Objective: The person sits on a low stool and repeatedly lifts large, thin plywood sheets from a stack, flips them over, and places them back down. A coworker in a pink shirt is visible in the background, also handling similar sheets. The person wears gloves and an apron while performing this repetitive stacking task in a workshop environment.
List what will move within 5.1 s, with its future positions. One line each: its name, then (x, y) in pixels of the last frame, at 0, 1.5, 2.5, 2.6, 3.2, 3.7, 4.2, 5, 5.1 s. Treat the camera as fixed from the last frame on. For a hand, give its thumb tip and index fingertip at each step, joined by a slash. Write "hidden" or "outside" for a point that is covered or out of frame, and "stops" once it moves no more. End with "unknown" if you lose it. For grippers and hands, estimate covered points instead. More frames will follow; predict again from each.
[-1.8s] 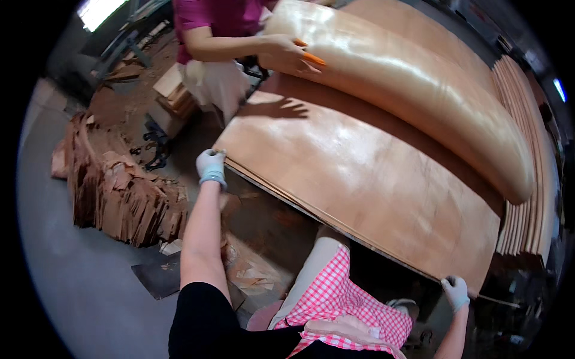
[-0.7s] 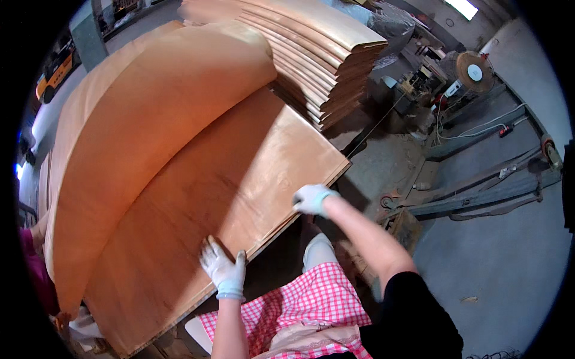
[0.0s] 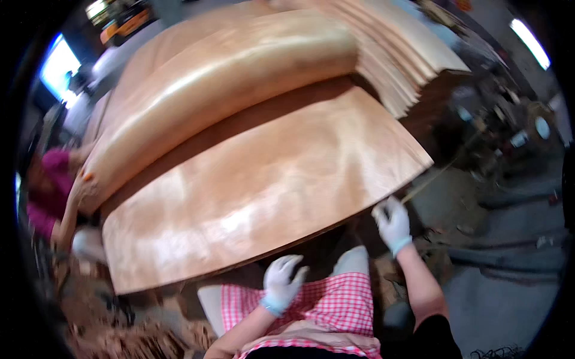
long thin brown paper tape: (413, 192) (267, 250) (439, 177) (401, 201) (205, 270) (215, 270) (311, 234) (430, 182) (412, 191)
left hand: (305, 269)/(300, 258) (184, 259)/(178, 254) (303, 259)/(299, 248) (315, 267)/(310, 255) (144, 283)/(144, 282) (129, 286)/(128, 285) (294, 237)/(268, 212) (304, 266)/(295, 255) (309, 266)/(301, 255)
right hand: (374, 210)/(379, 210) (331, 227)/(344, 220) (405, 188)/(409, 187) (361, 222)/(364, 220) (323, 230)/(326, 228) (346, 220)/(358, 210) (329, 226)/(340, 219) (389, 201)/(393, 199) (374, 214)/(378, 211)

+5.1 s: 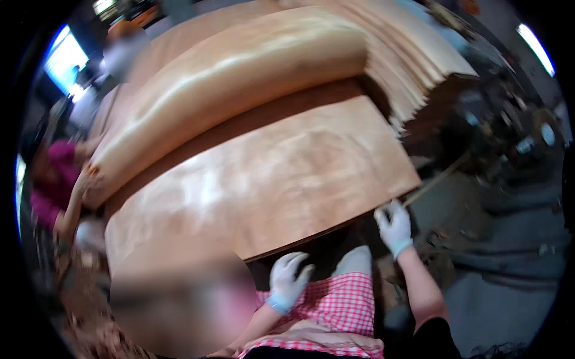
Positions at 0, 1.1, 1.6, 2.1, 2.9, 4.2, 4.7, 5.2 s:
long thin brown paper tape: (417, 194) (189, 275) (188, 272) (192, 273) (225, 263) (452, 176) (351, 237) (265, 263)
left hand: (311, 265)/(304, 255) (130, 276)/(129, 277) (128, 280)/(128, 280) (130, 277)/(130, 279) (128, 280)/(123, 285) (263, 252)/(248, 238) (285, 270)/(279, 261) (241, 268)/(237, 266)
right hand: (378, 216)/(382, 212) (315, 241)/(312, 226) (273, 249)/(278, 244) (328, 225)/(330, 222) (331, 225)/(344, 222) (420, 186)/(422, 187) (276, 275)/(277, 267) (288, 260)/(295, 252)

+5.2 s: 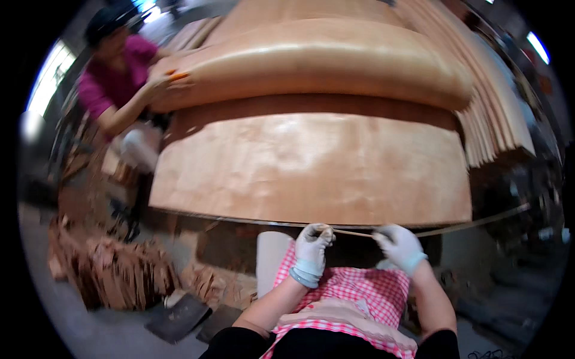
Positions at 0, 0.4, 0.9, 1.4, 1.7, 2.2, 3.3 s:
long thin brown paper tape: (352, 233) (277, 223) (275, 220) (352, 224) (398, 222) (494, 225) (270, 221)
left hand: (324, 231)/(321, 227) (181, 202)/(179, 204) (165, 201)/(162, 200) (272, 195)/(257, 177) (376, 219)/(365, 186) (366, 220)/(356, 187) (165, 205)/(164, 205)
right hand: (377, 237)/(380, 233) (425, 227)/(427, 225) (423, 225)/(429, 222) (409, 222)/(416, 220) (416, 221)/(418, 220) (467, 222)/(468, 224) (422, 224)/(425, 222)

